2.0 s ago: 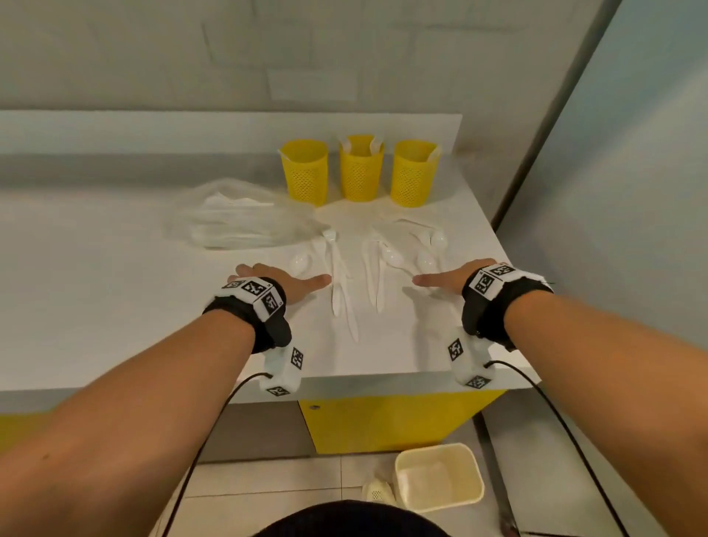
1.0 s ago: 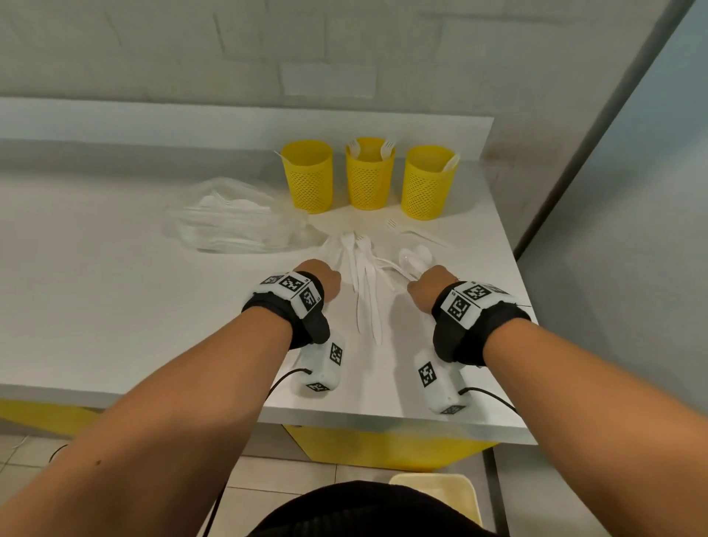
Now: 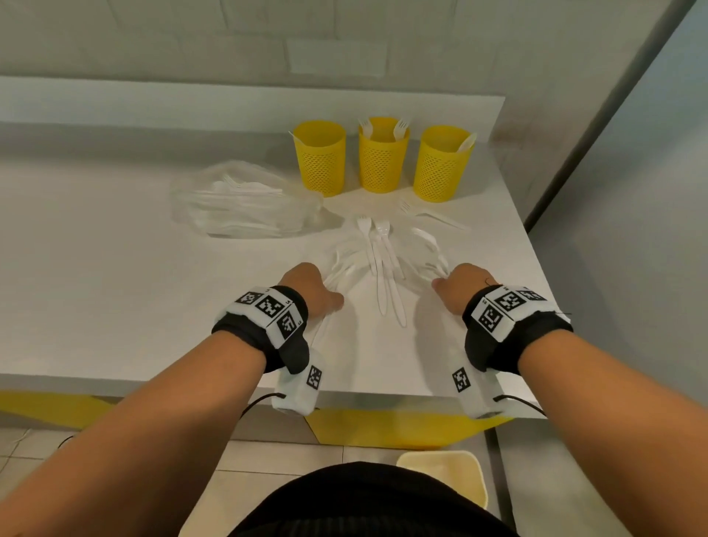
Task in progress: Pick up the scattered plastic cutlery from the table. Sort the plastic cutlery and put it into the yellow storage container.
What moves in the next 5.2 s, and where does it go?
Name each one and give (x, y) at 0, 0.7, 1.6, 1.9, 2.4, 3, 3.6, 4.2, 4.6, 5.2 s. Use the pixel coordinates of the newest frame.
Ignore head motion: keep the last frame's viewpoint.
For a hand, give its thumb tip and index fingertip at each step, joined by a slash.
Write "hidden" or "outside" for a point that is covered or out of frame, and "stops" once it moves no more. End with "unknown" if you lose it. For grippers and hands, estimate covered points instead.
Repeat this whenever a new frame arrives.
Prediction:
bunch of white plastic forks, knives and a spoon: (341, 266) (367, 217) (369, 236) (360, 210) (361, 216) (351, 229) (355, 235) (363, 173) (341, 138) (311, 117)
bunch of white plastic spoons and forks: (426, 257) (457, 259) (435, 235) (431, 210) (429, 202) (389, 215) (404, 239) (439, 149) (435, 69) (402, 79)
white plastic knife: hidden hidden hidden hidden hidden hidden hidden (387, 195) (366, 155) (334, 125)
left hand: (341, 297)/(319, 299) (377, 241)/(359, 241) (363, 261)/(352, 267) (374, 235)/(344, 240) (365, 233)/(346, 241) (362, 247)/(340, 260) (355, 265)/(332, 265) (382, 202)/(379, 210) (364, 162)/(363, 169) (330, 129)/(329, 134)
right hand: (437, 279)/(451, 291) (438, 296)/(463, 297) (434, 270)/(435, 269) (413, 234)/(433, 246) (436, 225)/(445, 223) (391, 229)/(408, 230) (398, 272)/(410, 271) (407, 179)/(410, 178) (401, 96)/(408, 95) (387, 105)/(390, 110)

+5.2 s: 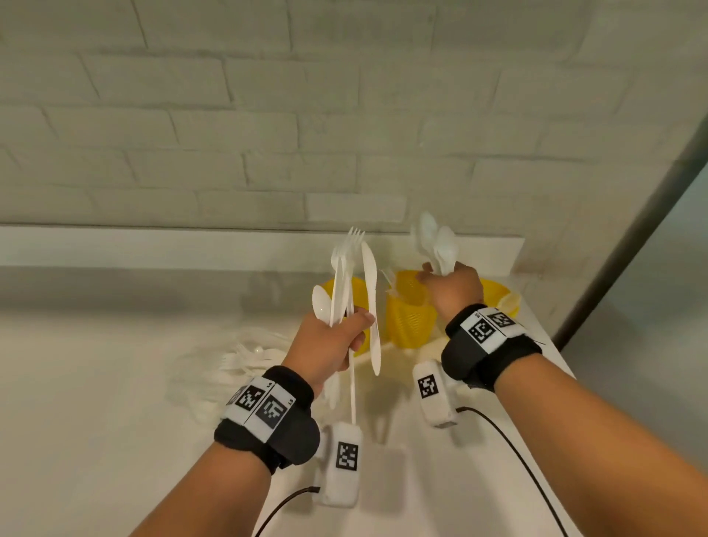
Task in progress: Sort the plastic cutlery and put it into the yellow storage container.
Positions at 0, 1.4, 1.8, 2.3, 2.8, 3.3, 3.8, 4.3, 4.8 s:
bunch of white plastic forks, knives and a spoon: (343, 293) (287, 285) (299, 282) (312, 286) (301, 288) (291, 286) (371, 298) (370, 302) (381, 305)
bunch of white plastic spoons and forks: (437, 248) (346, 264) (363, 281) (379, 266) (379, 237) (351, 256) (430, 245) (423, 230) (427, 223)
white plastic knife: (373, 308) (316, 327) (340, 319) (350, 295) (348, 275) (335, 298) (340, 278) stops
left hand: (369, 314)/(369, 321) (306, 286)/(322, 293) (320, 283)/(330, 286) (332, 311)/(339, 311) (320, 312)/(325, 310) (312, 306)/(319, 303) (392, 305)/(402, 314) (387, 308)/(400, 320) (403, 304)/(416, 315)
right hand: (421, 270)/(423, 273) (322, 291)/(327, 295) (333, 320)/(343, 316) (345, 287)/(346, 291) (345, 263)/(356, 264) (338, 279)/(352, 285) (397, 270)/(399, 274) (414, 252)/(421, 257) (400, 245)/(411, 257)

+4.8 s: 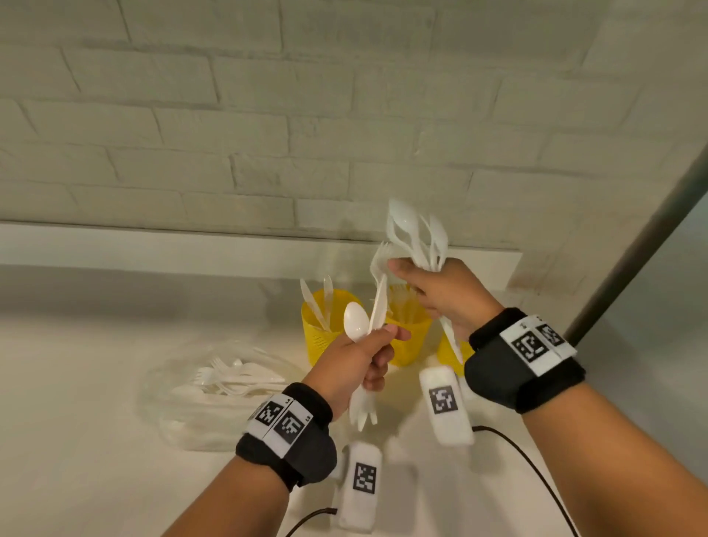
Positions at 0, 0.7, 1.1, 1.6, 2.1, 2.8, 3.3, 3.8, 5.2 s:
bunch of white plastic forks, knives and a spoon: (368, 327) (357, 333) (357, 338) (317, 348) (285, 330) (364, 306) (427, 309) (413, 301) (421, 334)
bunch of white plastic spoons and forks: (420, 241) (409, 269) (392, 281) (391, 212) (334, 274) (414, 315) (493, 354) (494, 366) (479, 350)
left hand: (392, 326)/(406, 339) (382, 326)/(372, 339) (386, 330)/(380, 340) (346, 333)/(362, 343) (319, 342)/(310, 331) (418, 303)/(420, 300) (474, 317)/(462, 295) (428, 308)/(433, 304) (443, 336)/(457, 331)
right hand: (391, 263)/(402, 277) (401, 291)/(406, 301) (363, 310)/(376, 321) (356, 239)/(365, 246) (322, 303)/(337, 304) (388, 350)/(387, 361) (467, 340)/(465, 380) (460, 366)/(478, 393) (465, 370)/(473, 376)

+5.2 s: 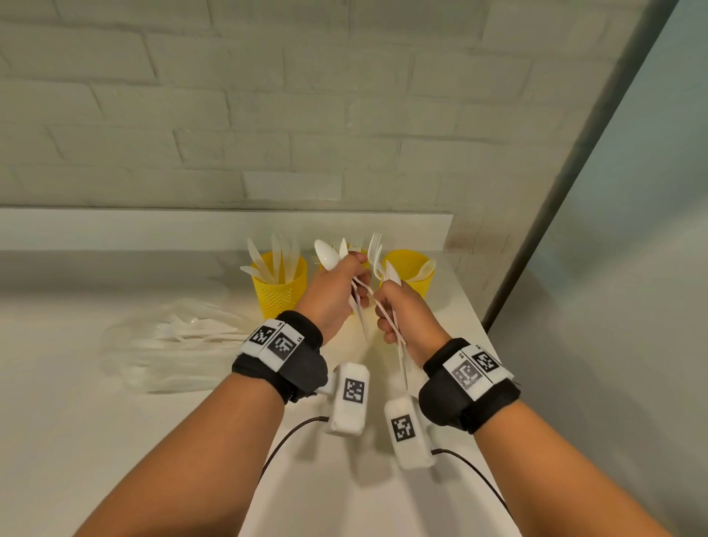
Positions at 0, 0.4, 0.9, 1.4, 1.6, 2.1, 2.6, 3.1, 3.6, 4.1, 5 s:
bunch of white plastic forks, knives and a spoon: (341, 269) (341, 276) (340, 270) (326, 266) (335, 265) (348, 257) (335, 276) (340, 266) (347, 272) (341, 265) (320, 198)
bunch of white plastic spoons and forks: (386, 277) (384, 272) (384, 274) (396, 267) (398, 267) (385, 270) (390, 275) (395, 273) (388, 282) (384, 279) (403, 280)
left hand: (360, 269)/(370, 264) (361, 273)/(357, 253) (354, 239)/(370, 262) (362, 254)/(355, 263) (338, 257)/(353, 263) (350, 246)/(367, 249) (329, 227)/(339, 247) (370, 257)/(371, 263) (382, 271)/(370, 286) (359, 253)/(361, 261) (330, 183)/(315, 188)
right hand: (377, 295)/(381, 297) (369, 285)/(371, 288) (356, 289)/(356, 275) (376, 275)/(372, 278) (377, 277)/(376, 280) (371, 275)/(370, 280) (370, 287)/(379, 292) (379, 268)/(371, 292) (383, 281)/(386, 293) (382, 284)/(378, 291) (403, 285)/(389, 287)

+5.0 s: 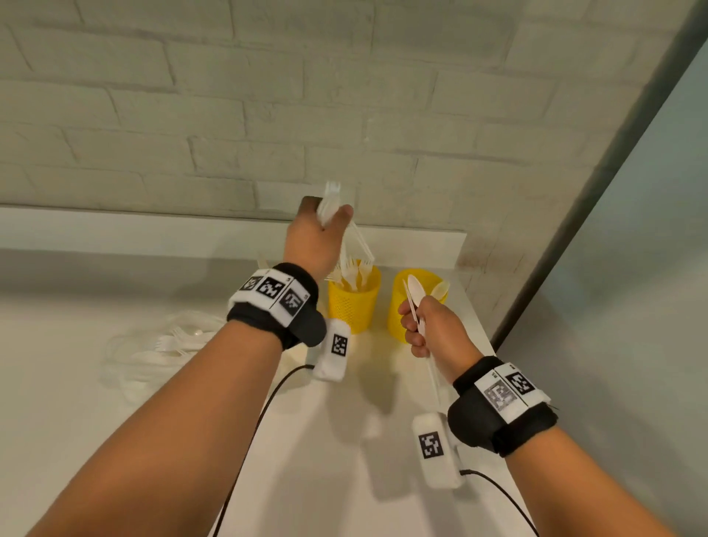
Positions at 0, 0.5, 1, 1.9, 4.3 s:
bunch of white plastic forks, knives and a spoon: (335, 216) (356, 260) (349, 249) (361, 278) hidden
bunch of white plastic spoons and forks: (417, 304) (423, 302) (406, 294) (392, 320) hidden
left hand: (347, 201)/(330, 205) (363, 275)/(344, 271) (378, 253)/(371, 263) (385, 277)/(393, 286) unknown
right hand: (417, 310)/(403, 312) (414, 296)/(403, 290) (403, 284)/(389, 279) (384, 294)/(370, 283) unknown

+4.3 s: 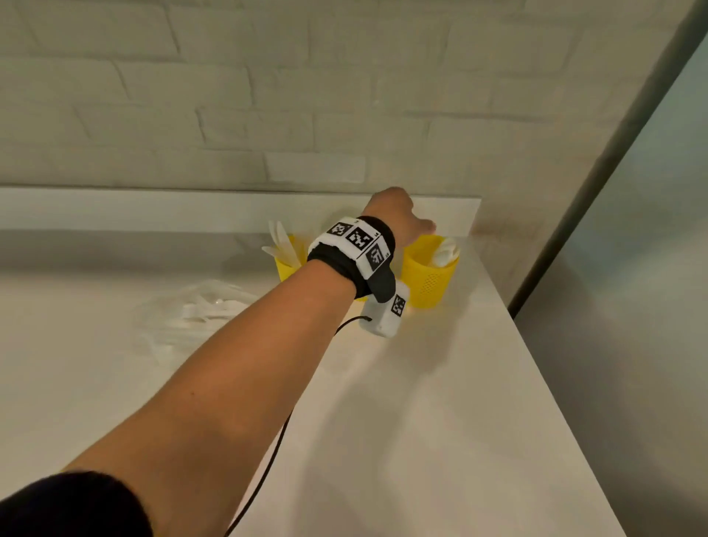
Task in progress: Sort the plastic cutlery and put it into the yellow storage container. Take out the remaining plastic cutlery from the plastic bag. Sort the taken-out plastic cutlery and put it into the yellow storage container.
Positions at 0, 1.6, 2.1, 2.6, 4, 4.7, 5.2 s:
clear plastic bag: (197, 319) hidden (370, 381) (362, 364) (399, 349) stops
large bundle of white plastic cutlery: (210, 312) hidden (362, 340) (363, 343) (381, 268) (414, 225) (418, 230)

